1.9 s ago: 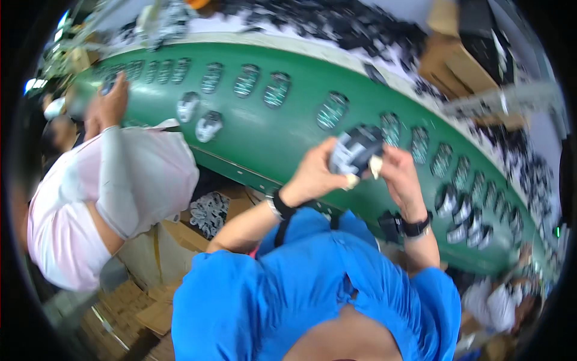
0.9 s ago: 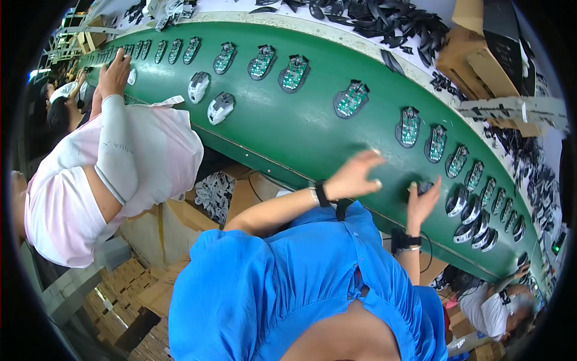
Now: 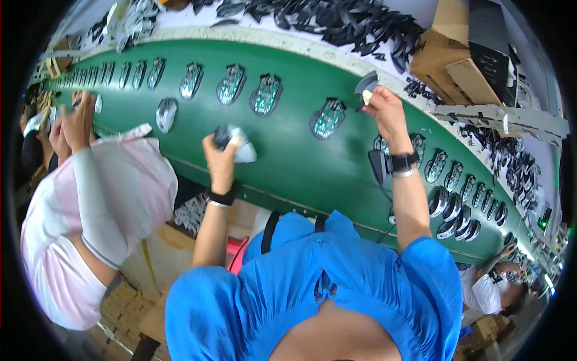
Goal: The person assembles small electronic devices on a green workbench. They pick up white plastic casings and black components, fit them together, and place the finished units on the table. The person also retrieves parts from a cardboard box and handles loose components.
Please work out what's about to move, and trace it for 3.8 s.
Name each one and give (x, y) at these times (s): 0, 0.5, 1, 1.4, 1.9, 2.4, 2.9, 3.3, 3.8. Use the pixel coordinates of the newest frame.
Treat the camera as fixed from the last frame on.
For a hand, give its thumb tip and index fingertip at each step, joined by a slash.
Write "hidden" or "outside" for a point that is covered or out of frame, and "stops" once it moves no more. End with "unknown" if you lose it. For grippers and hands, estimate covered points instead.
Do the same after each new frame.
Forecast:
white and black mouse shell: (235, 144) (343, 172) (339, 173) (340, 152) (344, 263) (379, 180) (395, 204) (406, 223) (406, 223)
black curved side panel: (365, 88) (365, 171) (352, 171) (354, 151) (358, 279) (385, 177) hidden hidden hidden
white and black mouse shell: (166, 115) (166, 115) (166, 115) (166, 115) (166, 115) (166, 115) (166, 115) (183, 123) (272, 153)
left hand: (236, 138)/(220, 132) (333, 128)/(331, 131) (340, 146)/(328, 133) (342, 177)/(330, 134) (339, 279)/(351, 225) (364, 193)/(367, 160) (225, 123)/(207, 110) (186, 123)/(171, 121) (257, 149)/(282, 135)
right hand: (368, 96)/(369, 92) (364, 175)/(372, 171) (352, 177)/(354, 170) (351, 164)/(352, 156) (346, 283)/(352, 226) (371, 174)/(393, 153) (386, 180)/(408, 169) (358, 49)/(355, 37) (347, 116)/(341, 102)

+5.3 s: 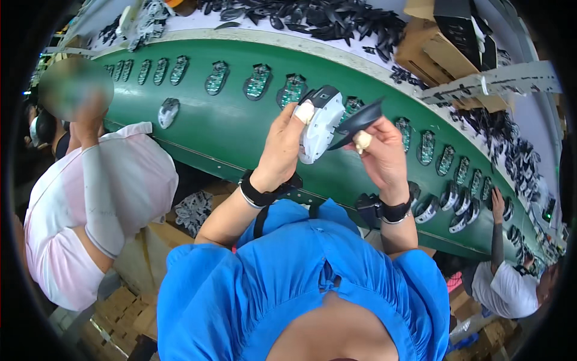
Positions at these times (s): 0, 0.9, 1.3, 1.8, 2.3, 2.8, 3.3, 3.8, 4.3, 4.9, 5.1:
white and black mouse shell: (320, 124) (331, 128) (326, 176) (324, 138) (399, 195) stops
black curved side panel: (357, 123) (349, 136) (339, 196) (333, 148) hidden hidden hidden hidden hidden hidden hidden
white and black mouse shell: (169, 113) (169, 113) (169, 113) (169, 113) (169, 113) (169, 113) (240, 123) (253, 139) (290, 150) (281, 151) (281, 144)
black curved side panel: hidden hidden hidden hidden hidden hidden (339, 99) (329, 145) (307, 146) (304, 145) (309, 139)
left hand: (305, 109)/(316, 105) (334, 161)/(317, 110) (323, 214)/(324, 153) (336, 163)/(322, 130) (273, 153)/(269, 138) (263, 161)/(264, 151) (248, 128)/(228, 115) (259, 132)/(245, 123) (282, 122)/(287, 123) (288, 127)/(288, 126) (302, 168)/(289, 131)
right hand: (357, 135)/(359, 123) (341, 148)/(346, 142) (343, 195)/(338, 143) (338, 153)/(346, 124) (394, 165)/(415, 156) (338, 36)/(333, 29) (343, 91)/(340, 91) (326, 147)/(334, 137) (306, 158)/(306, 120) (298, 156)/(304, 126) (302, 151)/(301, 132)

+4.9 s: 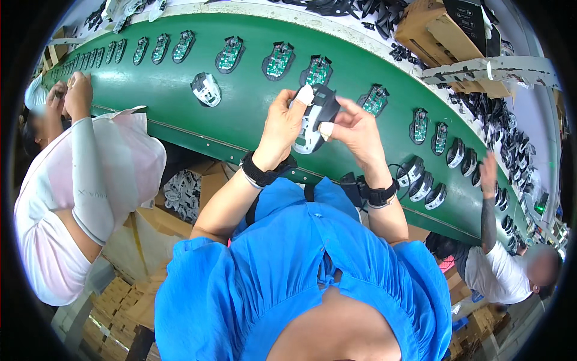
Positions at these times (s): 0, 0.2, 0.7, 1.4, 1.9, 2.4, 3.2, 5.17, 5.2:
white and black mouse shell: (313, 119) (323, 107) (329, 143) (337, 168) (372, 159) (379, 160) (387, 160) stops
black curved side panel: (328, 116) (336, 109) (336, 160) (342, 177) (379, 158) hidden hidden hidden hidden
white and black mouse shell: (206, 89) (206, 89) (206, 89) (206, 89) (206, 89) (205, 89) (211, 104) (286, 106) (286, 106)
black curved side panel: hidden hidden hidden hidden hidden hidden (334, 108) (302, 110) (302, 110)
left hand: (311, 97)/(308, 96) (329, 138)/(312, 101) (320, 182)/(318, 126) (325, 187)/(333, 154) (346, 180)/(354, 149) (210, 84)/(187, 80) (215, 100)/(199, 92) (289, 137)/(282, 90) (289, 137)/(282, 90)
right hand: (323, 126)/(327, 97) (331, 120)/(327, 102) (341, 163)/(332, 122) (336, 182)/(330, 141) (369, 149)/(394, 145) (344, 49)/(346, 34) (343, 108)/(338, 98) (299, 121)/(301, 113) (297, 121)/(301, 114)

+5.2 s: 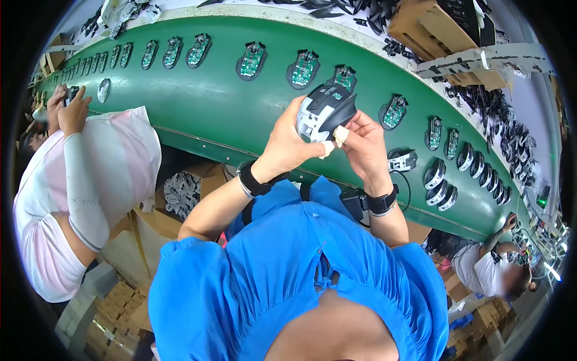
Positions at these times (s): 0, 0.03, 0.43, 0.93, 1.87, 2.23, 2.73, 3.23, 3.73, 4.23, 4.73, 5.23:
white and black mouse shell: (325, 113) (324, 112) (318, 149) (306, 122) (408, 162) stops
black curved side panel: (340, 116) (339, 116) (328, 169) (314, 136) hidden hidden hidden hidden hidden hidden hidden hidden
bunch of white mouse shells: hidden hidden hidden hidden hidden hidden hidden (175, 195) (182, 186) (184, 187) (184, 190) (178, 197)
left hand: (329, 142)/(317, 96) (329, 142)/(316, 97) (316, 185)/(310, 121) (313, 127)/(306, 105) (241, 132)/(238, 126) (253, 176)/(250, 172) (208, 214)/(210, 214) (175, 200)/(169, 208) (178, 188)/(171, 185) (181, 194)/(172, 197) (186, 194)/(184, 198) (177, 200)/(180, 199)
right hand: (337, 127)/(339, 120) (335, 127)/(338, 120) (339, 173)/(331, 115) (325, 125)/(327, 101) (402, 136)/(426, 134) (288, 152)/(282, 142) (212, 229)/(214, 224) (179, 185)/(188, 176) (178, 174)/(187, 164) (183, 170)/(192, 165) (186, 180)/(187, 174) (178, 187)/(181, 184)

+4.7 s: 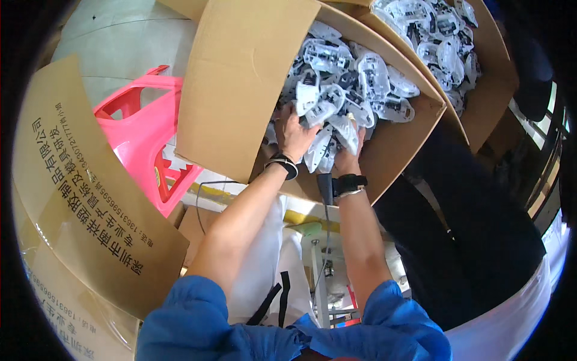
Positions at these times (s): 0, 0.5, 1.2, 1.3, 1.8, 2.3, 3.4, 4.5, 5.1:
bunch of white mouse shells: (329, 117) (328, 126) (307, 276) (309, 301) (367, 358) outside (524, 248) (514, 271) (514, 271)
white and black mouse shell: hidden hidden hidden hidden hidden hidden hidden (475, 291) (432, 334)
left hand: (319, 121)/(306, 102) (324, 132)/(314, 116) (302, 294)/(293, 279) (304, 318)/(300, 306) outside/(371, 357) outside (554, 237)/(551, 224) (484, 292)/(480, 289) (439, 334)/(437, 331)
right hand: (350, 126)/(357, 117) (353, 128)/(350, 119) (323, 281)/(331, 267) (325, 304)/(333, 294) outside/(378, 357) outside (507, 266)/(510, 262) (449, 325)/(452, 322) (384, 344)/(389, 338)

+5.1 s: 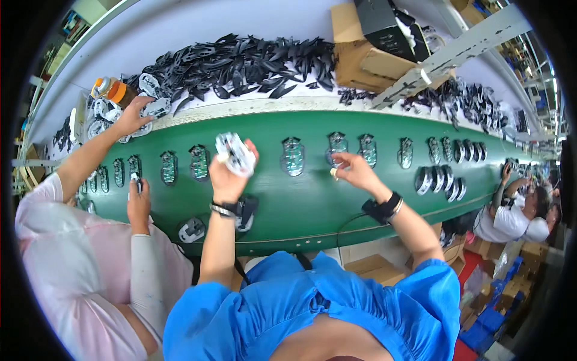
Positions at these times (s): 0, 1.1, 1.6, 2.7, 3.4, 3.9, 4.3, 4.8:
white and black mouse shell: (235, 154) (300, 185) (299, 172) (317, 148) (319, 166) (364, 263) (298, 269) (247, 211)
black curved side panel: hidden hidden (308, 74) (336, 143) (336, 160) (381, 268) (312, 261) hidden
left hand: (220, 153)/(232, 139) (302, 187)/(298, 174) (287, 168)/(298, 160) (307, 135)/(305, 133) (339, 197)/(312, 163) (362, 286)/(347, 243) (317, 287)/(282, 249) (231, 213)/(252, 195)
right hand: (335, 174)/(333, 158) (302, 64)/(304, 54) (307, 80)/(313, 72) (341, 157)/(347, 153) (338, 169)/(335, 160) (393, 282)/(358, 233) (330, 285)/(294, 247) (221, 95)/(225, 79)

